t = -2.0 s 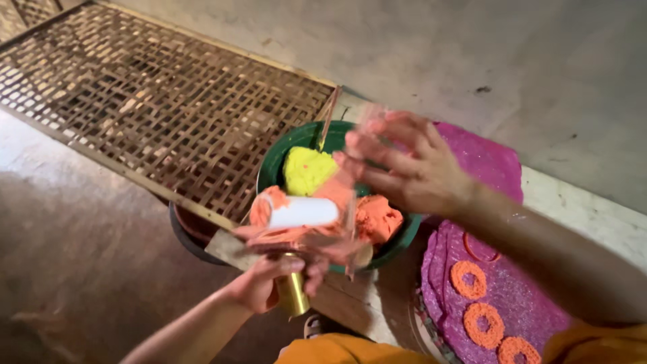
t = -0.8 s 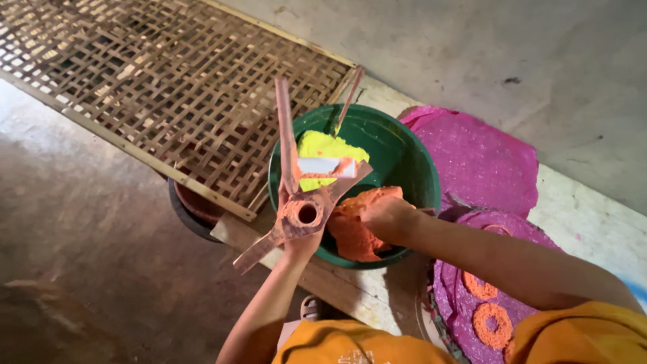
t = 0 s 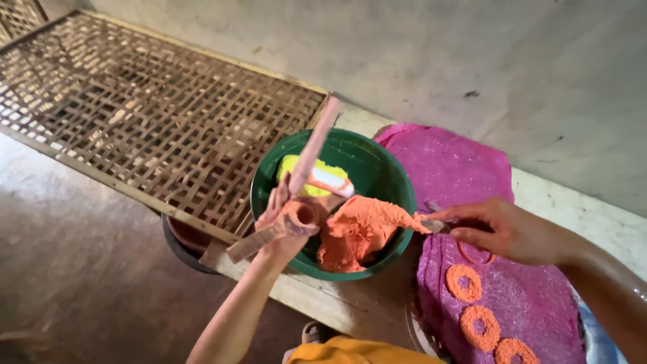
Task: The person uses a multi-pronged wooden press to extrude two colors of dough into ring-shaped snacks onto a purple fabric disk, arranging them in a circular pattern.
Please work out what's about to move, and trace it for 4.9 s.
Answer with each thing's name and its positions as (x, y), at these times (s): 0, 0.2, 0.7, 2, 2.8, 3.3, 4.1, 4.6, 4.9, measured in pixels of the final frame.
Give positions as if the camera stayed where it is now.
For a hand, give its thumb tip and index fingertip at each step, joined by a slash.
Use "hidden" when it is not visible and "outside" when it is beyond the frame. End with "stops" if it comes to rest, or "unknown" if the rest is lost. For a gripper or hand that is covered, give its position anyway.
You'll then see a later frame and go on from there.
wooden press half with brass barrel: (301, 216) (315, 229) (298, 222) (297, 210) (297, 218) (280, 198) (304, 188) (304, 188) (245, 166)
wooden press half with white plunger: (301, 177) (336, 184) (326, 189) (307, 171) (317, 165) (294, 154) (304, 128) (304, 133) (240, 129)
reddish wooden spatula: (445, 224) (437, 222) (432, 216) (478, 225) (472, 203) (455, 216) (359, 221) (360, 215) (353, 245)
left hand: (318, 211)/(302, 183) (336, 235)/(329, 195) (314, 238)/(315, 217) (320, 225)/(297, 178) (312, 210)/(297, 169) (309, 196)/(291, 166) (321, 182)/(304, 155) (314, 186)/(306, 157) (264, 168)/(254, 154)
right hand: (450, 235)/(422, 221) (427, 228)/(401, 219) (406, 236)/(376, 219) (427, 235)/(397, 210) (421, 214)/(387, 194) (414, 227)/(398, 207) (367, 230)/(361, 212) (364, 221)/(359, 202) (362, 254)/(349, 235)

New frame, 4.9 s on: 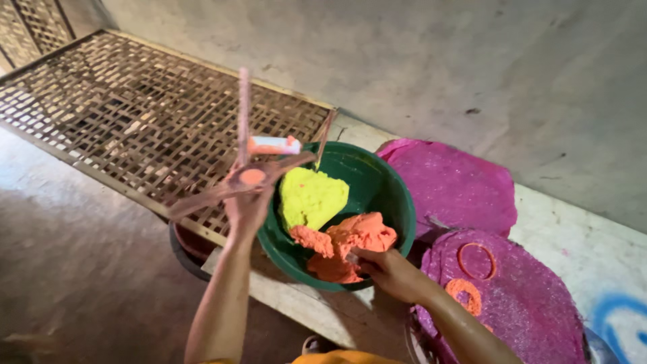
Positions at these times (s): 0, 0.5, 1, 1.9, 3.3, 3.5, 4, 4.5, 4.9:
wooden press half with brass barrel: (251, 179) (400, 290) (468, 355) (612, 352) (508, 322) (503, 311) (473, 302) (470, 288) (486, 298)
wooden press half with white plunger: (248, 145) (503, 258) outside outside (553, 313) (536, 299) (489, 293) (492, 283) (510, 295)
reddish wooden spatula: (352, 258) (310, 291) stops
round tray lined with purple fabric: (500, 303) (500, 303) (500, 303) (493, 340) (505, 331) stops
left hand: (269, 181)/(259, 168) (415, 308)/(431, 294) outside (430, 296)/(417, 272) (445, 226)/(499, 211) (438, 227)/(461, 232) (403, 229)/(419, 240) (410, 214)/(426, 227) (426, 229)/(442, 240)
right hand: (360, 267)/(349, 248) (526, 252)/(498, 191) outside/(545, 351) outside (574, 345)/outside (568, 320)/(540, 344) (518, 307)/(509, 339) (515, 301)/(501, 312) (535, 309)/(533, 336)

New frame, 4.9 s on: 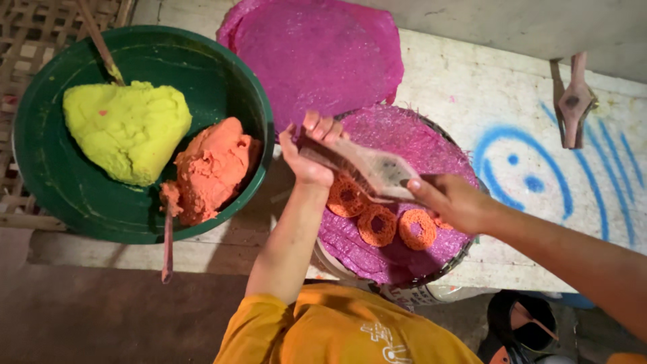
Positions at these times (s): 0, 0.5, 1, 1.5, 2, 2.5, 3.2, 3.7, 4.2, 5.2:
wooden press half with brass barrel: (364, 182) (430, 146) (470, 160) (380, 166) (355, 149) (350, 137) (472, 147) (518, 186) (543, 204) (179, 356)
wooden press half with white plunger: (386, 172) (466, 155) (507, 168) (404, 148) (369, 134) (363, 122) (499, 147) (546, 186) (570, 209) (291, 352)
thin orange guide ring: (347, 196) (350, 195) (357, 157) (353, 156) (349, 156) (349, 156) (352, 155) (361, 158) (403, 140) (381, 128)
left hand: (289, 121)/(308, 131) (348, 221)/(342, 159) (354, 182)/(342, 124) (295, 70)/(351, 73) (268, 87)/(303, 100) (269, 67)/(302, 86) (360, 178)/(339, 126) (367, 177)/(353, 131) (414, 170)/(419, 107) (256, 309)/(254, 288)
right hand: (409, 180)/(414, 200) (487, 193)/(435, 187) (519, 211)/(466, 199) (429, 159)/(417, 191) (394, 141)/(401, 168) (386, 132)/(389, 152) (523, 185)/(471, 198) (554, 226)/(498, 228) (559, 236)/(520, 243) (385, 351)/(383, 309)

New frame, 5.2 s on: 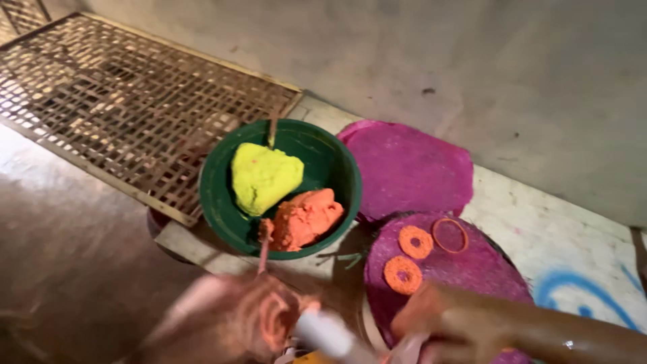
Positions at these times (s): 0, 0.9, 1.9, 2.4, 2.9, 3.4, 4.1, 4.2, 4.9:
wooden press half with brass barrel: (271, 318) (187, 187) (250, 187) (269, 184) (272, 179) (275, 202) (271, 214) (266, 214) (237, 176)
wooden press half with white plunger: (349, 344) (182, 148) (258, 157) (283, 141) (281, 136) (296, 174) (302, 190) (292, 185) (245, 140)
reddish wooden spatula: (264, 251) (307, 194) (332, 198) (309, 184) (316, 208) (352, 204) (337, 220) (350, 218) (331, 197)
lump of orange dough: (305, 218) (290, 223) (298, 227) stops
left hand: (331, 306)/(330, 296) (207, 184)/(197, 182) (262, 194)/(249, 163) (283, 185)/(272, 157) (287, 183)/(278, 156) (290, 210)/(289, 189) (291, 226)/(295, 208) (266, 195)/(276, 189) (254, 174)/(250, 161)
right hand: outside/(426, 337) (293, 229)/(269, 213) (344, 216)/(321, 191) (311, 204)/(304, 177) (315, 218)/(314, 196) (319, 220)/(318, 218) (288, 225)/(289, 217) (298, 224)/(296, 214) (328, 208)/(329, 190)

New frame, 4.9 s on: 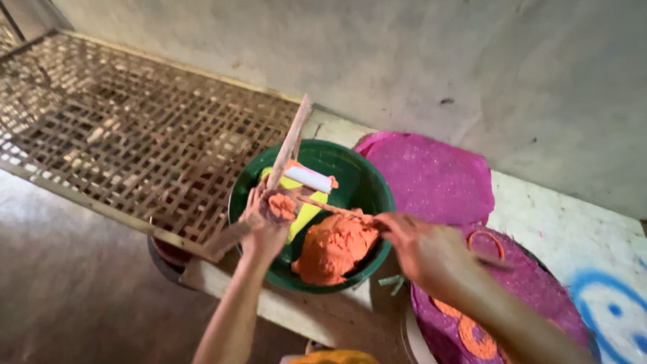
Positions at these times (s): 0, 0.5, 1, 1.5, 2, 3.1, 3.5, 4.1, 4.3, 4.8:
wooden press half with brass barrel: (278, 207) (306, 198) (290, 207) (411, 315) (456, 329) (602, 355) (606, 338) (537, 311) (491, 328) (505, 305)
wooden press half with white plunger: (283, 167) (303, 147) (309, 158) (562, 271) (586, 363) outside outside (581, 356) (534, 343) (563, 304)
reddish wooden spatula: (389, 226) (352, 212) (345, 253) stops
thin orange guide ring: (485, 247) (485, 247) (485, 247) (485, 247) (485, 247) (485, 247) (485, 247) (450, 303) stops
round tray lined with purple fabric: (500, 301) (500, 301) (500, 301) (500, 301) (500, 301) (463, 319) (493, 341) (506, 331) stops
left hand: (296, 203)/(290, 189) (320, 200)/(304, 173) (305, 227)/(309, 205) (426, 336)/(427, 299) outside/(479, 343) (433, 235)/(435, 232) (422, 328)/(411, 307) (458, 323)/(465, 291) (453, 237)/(498, 238) (466, 244)/(480, 228)
right hand: (392, 240)/(386, 219) (357, 224)/(350, 204) (372, 221)/(372, 211) (573, 257)/(589, 197) (569, 358)/(630, 339) outside outside outside outside (601, 340)/(552, 356)

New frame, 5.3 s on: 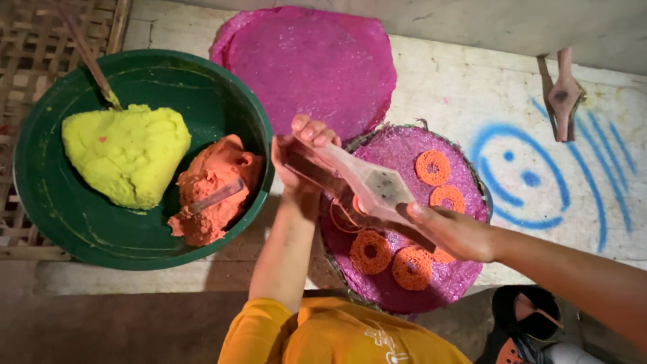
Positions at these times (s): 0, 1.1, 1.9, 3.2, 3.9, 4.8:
wooden press half with brass barrel: (359, 202) (360, 213) (479, 217) (433, 219) (426, 200) (532, 221)
wooden press half with white plunger: (382, 188) (383, 199) (530, 236) (459, 208) (449, 196) (570, 229)
thin orange guide ring: (350, 213) (350, 213) (353, 218) (410, 222) stops
left hand: (284, 139)/(295, 134) (289, 135)/(316, 146) (350, 244)/(348, 181) (367, 133)/(389, 150) (366, 129)/(382, 142) (402, 246)/(415, 182)
right hand: (417, 207)/(410, 219) (413, 218)/(409, 247) (554, 278)/(460, 247) (486, 225)/(470, 259) (472, 215)/(462, 226) (594, 271)/(525, 259)

